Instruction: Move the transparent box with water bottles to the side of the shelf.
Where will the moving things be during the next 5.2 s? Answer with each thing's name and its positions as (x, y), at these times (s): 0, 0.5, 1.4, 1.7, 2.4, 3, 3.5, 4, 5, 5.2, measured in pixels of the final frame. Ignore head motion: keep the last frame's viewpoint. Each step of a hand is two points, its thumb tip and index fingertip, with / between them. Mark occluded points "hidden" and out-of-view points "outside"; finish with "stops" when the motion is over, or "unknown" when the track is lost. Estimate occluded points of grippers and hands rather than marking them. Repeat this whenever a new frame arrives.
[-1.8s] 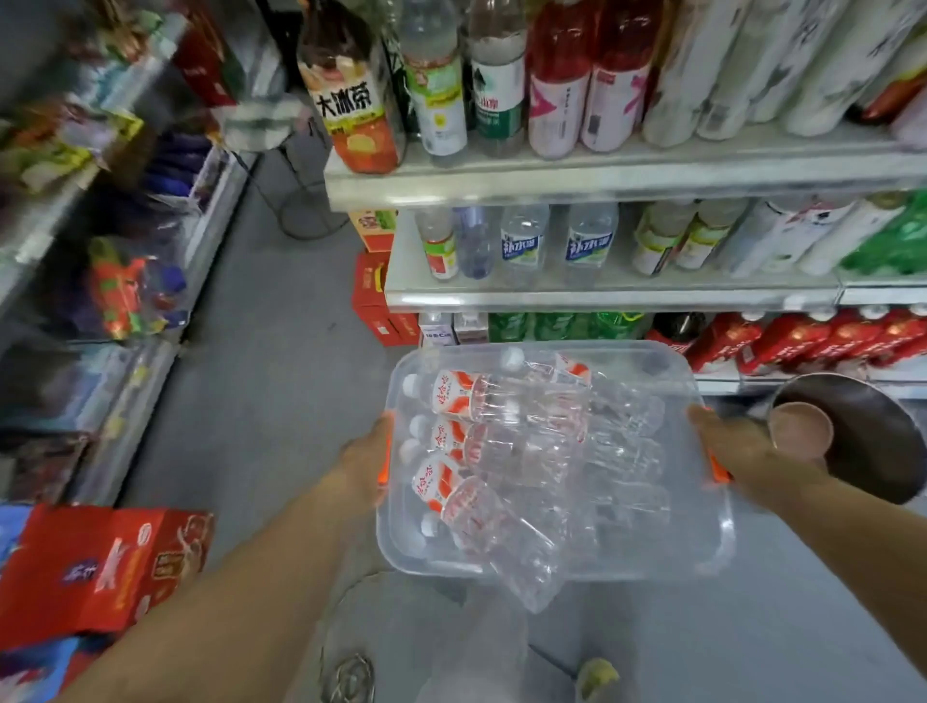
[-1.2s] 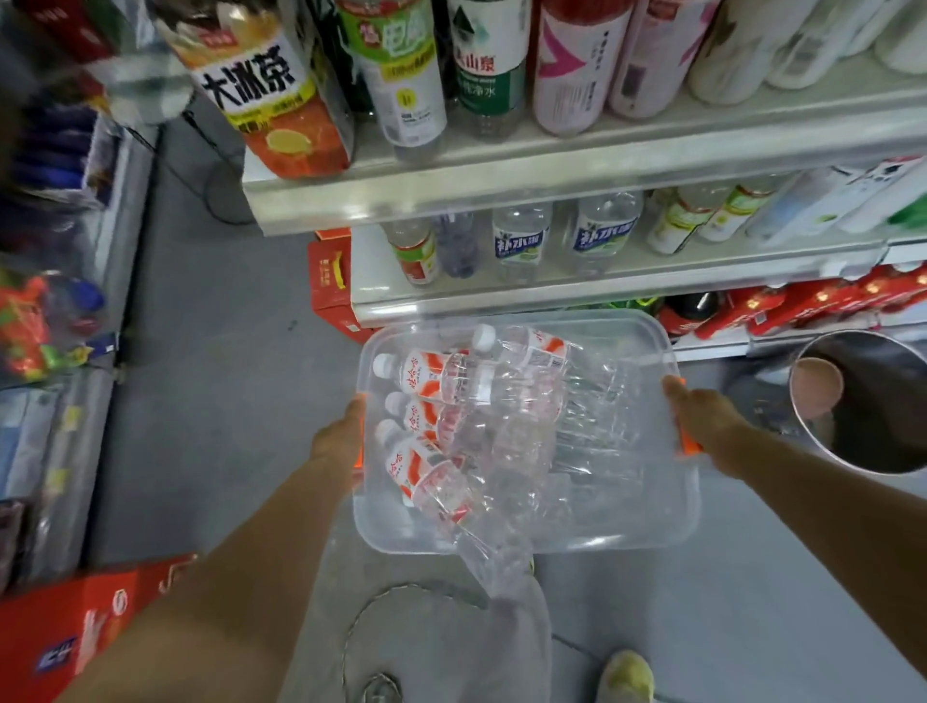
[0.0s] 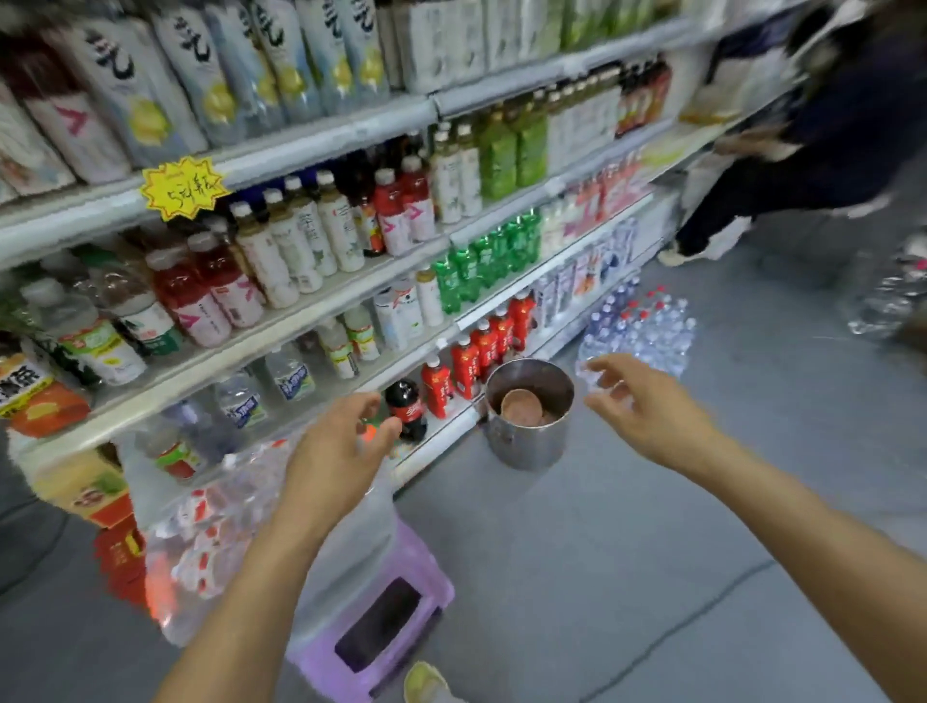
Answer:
left hand: (395, 420)/(384, 400) outside unknown
right hand: (587, 397)/(584, 373) outside unknown

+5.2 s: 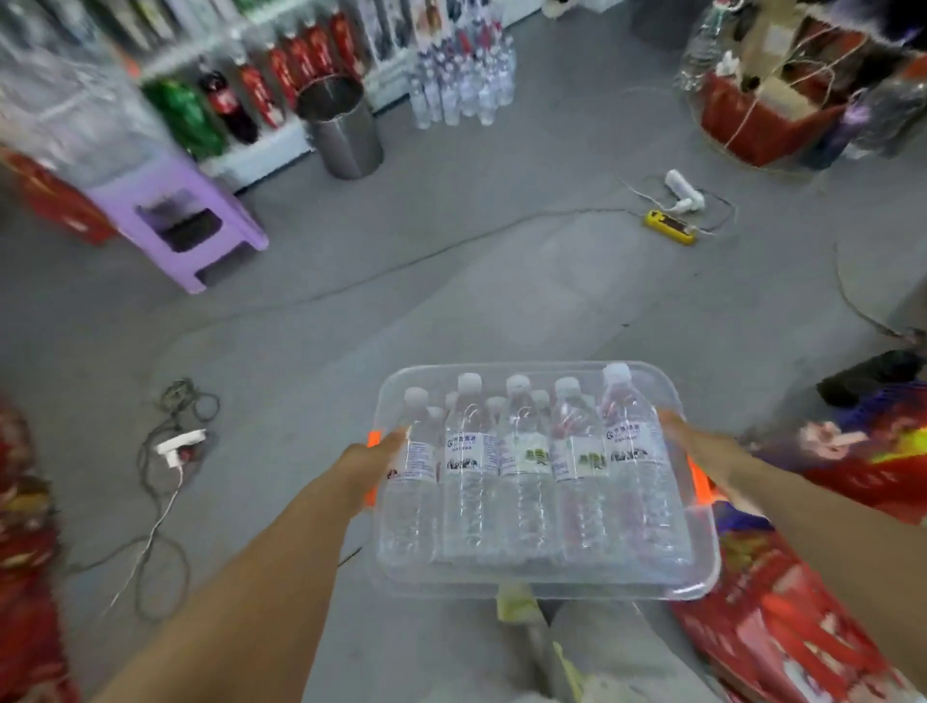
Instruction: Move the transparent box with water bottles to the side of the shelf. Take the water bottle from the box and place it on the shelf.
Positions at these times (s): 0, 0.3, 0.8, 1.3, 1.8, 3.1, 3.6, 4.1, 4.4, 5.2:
clear box of white-label bottles: (542, 480) (433, 373) (326, 216) (285, 108) (302, 23) (312, 42) (305, 32) (295, 4) (295, 4) hidden
left hand: (404, 430)/(390, 459) (300, 364)/(299, 397) (221, 225)/(227, 261) (201, 96)/(210, 142) (231, 33)/(233, 67) (266, 58)/(266, 74) (263, 38)/(259, 59) outside outside outside
right hand: (652, 413)/(665, 458) (506, 282)/(534, 317) (371, 129)/(399, 156) (336, 46)/(354, 67) outside/(357, 0) (336, 9)/(346, 19) (334, 10)/(348, 20) outside outside (42, 4)/(44, 8)

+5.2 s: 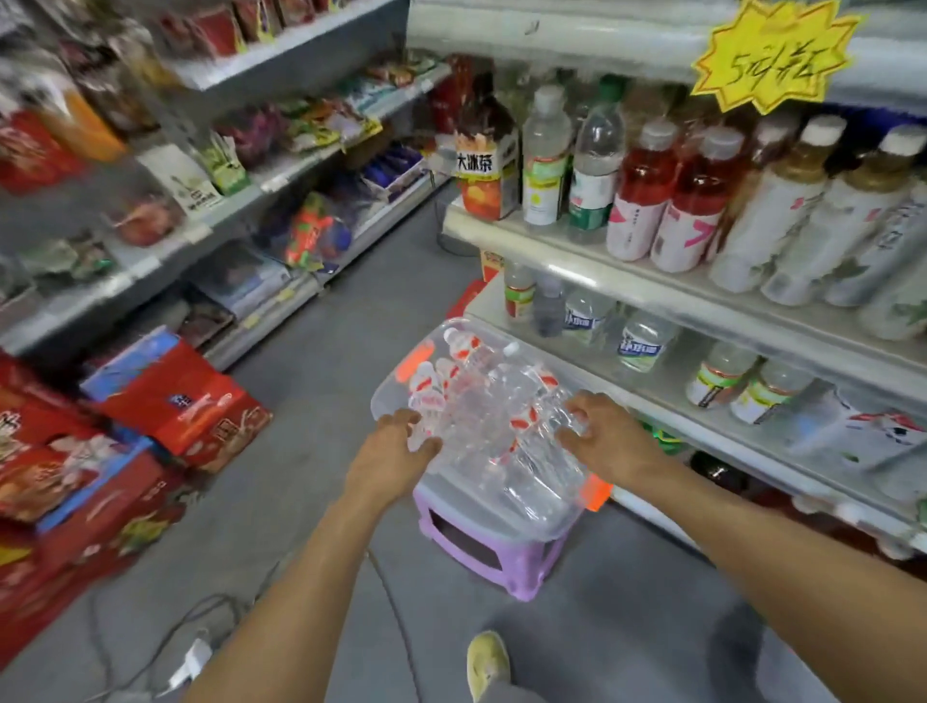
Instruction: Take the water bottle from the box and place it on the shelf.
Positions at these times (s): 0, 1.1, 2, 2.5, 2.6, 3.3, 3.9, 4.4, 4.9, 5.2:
red-label water bottle: hidden (493, 380) (494, 147) outside outside outside outside outside hidden hidden
red-label water bottle: hidden (423, 407) (364, 134) outside outside outside outside outside outside outside
left hand: (437, 438)/(417, 416) (448, 403)/(418, 413) (415, 168)/(389, 149) outside outside outside outside outside outside outside
right hand: (554, 433)/(565, 412) (475, 376)/(498, 368) (473, 203)/(486, 161) outside outside outside outside outside outside outside

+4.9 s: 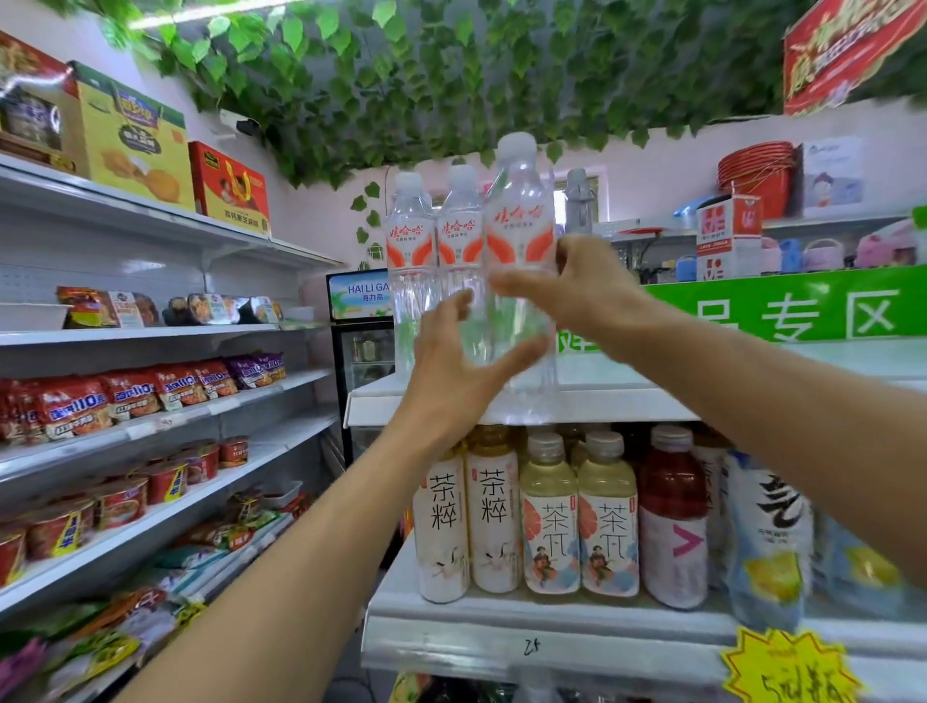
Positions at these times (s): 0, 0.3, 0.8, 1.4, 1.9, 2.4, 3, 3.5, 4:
red-label water bottle: (521, 275) (544, 245) (522, 266) stops
left hand: (546, 333)/(473, 285) (500, 338)/(384, 297) (492, 346)/(387, 295) (491, 347)/(386, 298) (489, 423)/(435, 367) outside outside outside outside
right hand: (487, 282)/(498, 284) (514, 249)/(527, 247) (499, 348)/(524, 328) (502, 343)/(527, 332) (543, 392)/(554, 342) outside outside outside outside

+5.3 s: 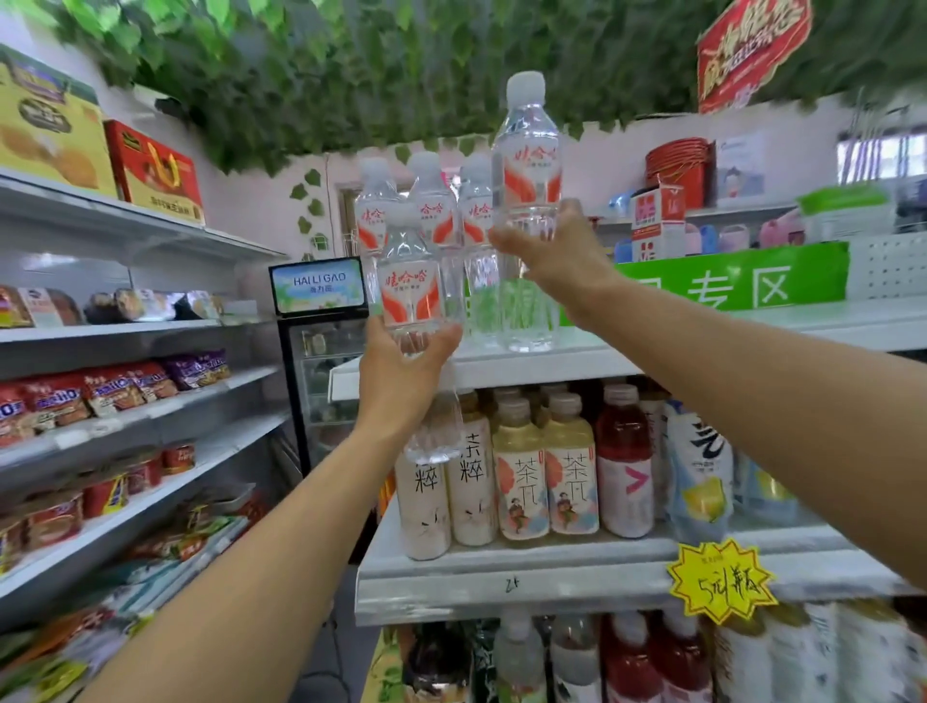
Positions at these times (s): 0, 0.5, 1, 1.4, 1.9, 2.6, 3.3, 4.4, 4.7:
red-label water bottle: (529, 213) (499, 246) (496, 246) (491, 249) (491, 251) (483, 258) stops
red-label water bottle: (420, 333) (419, 345) (421, 345) (423, 345) (419, 342) (583, 217) (551, 245) (529, 271) (529, 271)
left hand: (460, 321)/(414, 307) (452, 327)/(415, 319) (452, 325)/(412, 317) (452, 324)/(412, 318) (454, 322)/(412, 318) (485, 274)/(384, 238) (461, 317)/(361, 276) (524, 338)/(511, 285) (556, 476)/(540, 439)
right hand: (485, 228)/(531, 207) (460, 259)/(513, 224) (473, 303)/(523, 276) (469, 303)/(520, 275) (474, 319)/(522, 272) (540, 267)/(578, 244) (532, 294)/(560, 278) (559, 305)/(572, 268) (603, 427)/(593, 417)

